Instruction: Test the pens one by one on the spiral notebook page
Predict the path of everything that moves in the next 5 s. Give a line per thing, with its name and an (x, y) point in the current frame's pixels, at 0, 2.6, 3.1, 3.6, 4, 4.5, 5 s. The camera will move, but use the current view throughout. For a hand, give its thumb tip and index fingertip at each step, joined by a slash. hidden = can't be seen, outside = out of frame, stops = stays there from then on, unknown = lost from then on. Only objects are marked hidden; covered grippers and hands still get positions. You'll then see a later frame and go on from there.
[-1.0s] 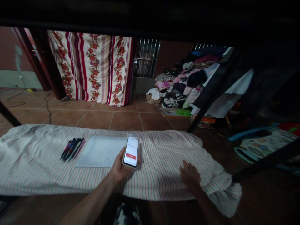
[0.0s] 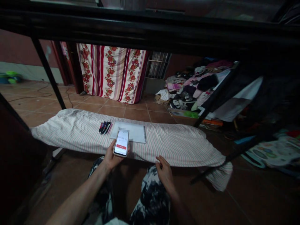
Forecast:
smartphone: (122, 142) (94, 122) stops
left hand: (117, 140)/(125, 140) (86, 123)/(92, 122) (83, 124)/(86, 126) (81, 125)/(85, 127) (99, 129)/(99, 129) (106, 127)/(107, 126) (109, 126)/(108, 125)

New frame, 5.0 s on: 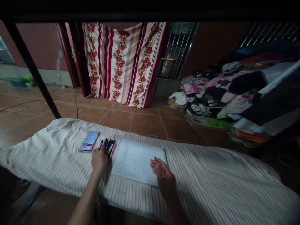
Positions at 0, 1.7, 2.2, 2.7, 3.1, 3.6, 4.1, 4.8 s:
blue pen with red front section: hidden hidden hidden hidden hidden (114, 142) (139, 159) (145, 165)
right hand: (157, 166)/(154, 160) (157, 177)/(156, 163) (152, 178)/(151, 164) (149, 180)/(149, 164) (153, 174)/(152, 163) (151, 170)/(149, 162) (152, 170)/(151, 163) (158, 166)/(155, 166)

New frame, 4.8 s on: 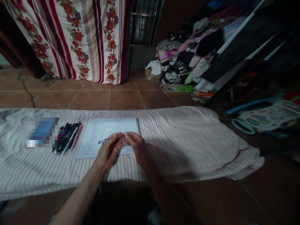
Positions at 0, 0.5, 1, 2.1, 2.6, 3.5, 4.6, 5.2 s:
blue pen with red front section: (112, 139) (115, 138) (118, 141) (120, 139) (109, 137) (105, 137) (113, 135) (115, 136)
left hand: (118, 136)/(120, 134) (118, 138)/(120, 134) (121, 144)/(124, 139) (121, 140)/(122, 139) (110, 137)/(112, 136) (107, 137)/(108, 136) (114, 136)/(116, 135) (116, 138)/(118, 137)
right hand: (126, 135)/(124, 136) (130, 132)/(127, 134) (127, 135)/(124, 134) (128, 133)/(125, 135) (135, 132)/(136, 127) (142, 135)/(142, 127) (126, 130)/(124, 130) (123, 131)/(122, 134)

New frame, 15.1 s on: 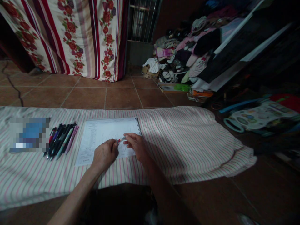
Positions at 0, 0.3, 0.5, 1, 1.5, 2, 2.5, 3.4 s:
left hand: (116, 143)/(116, 145) (116, 143)/(116, 144) (116, 143)/(116, 144) (117, 143)/(116, 144) (117, 143)/(116, 144) (117, 142)/(116, 143) (117, 142)/(116, 142) (118, 143)/(119, 139)
right hand: (126, 135)/(124, 136) (126, 135)/(124, 135) (126, 134)/(125, 135) (129, 134)/(127, 133) (132, 135)/(129, 134) (135, 135)/(132, 134) (136, 135)/(134, 132) (136, 134)/(134, 132)

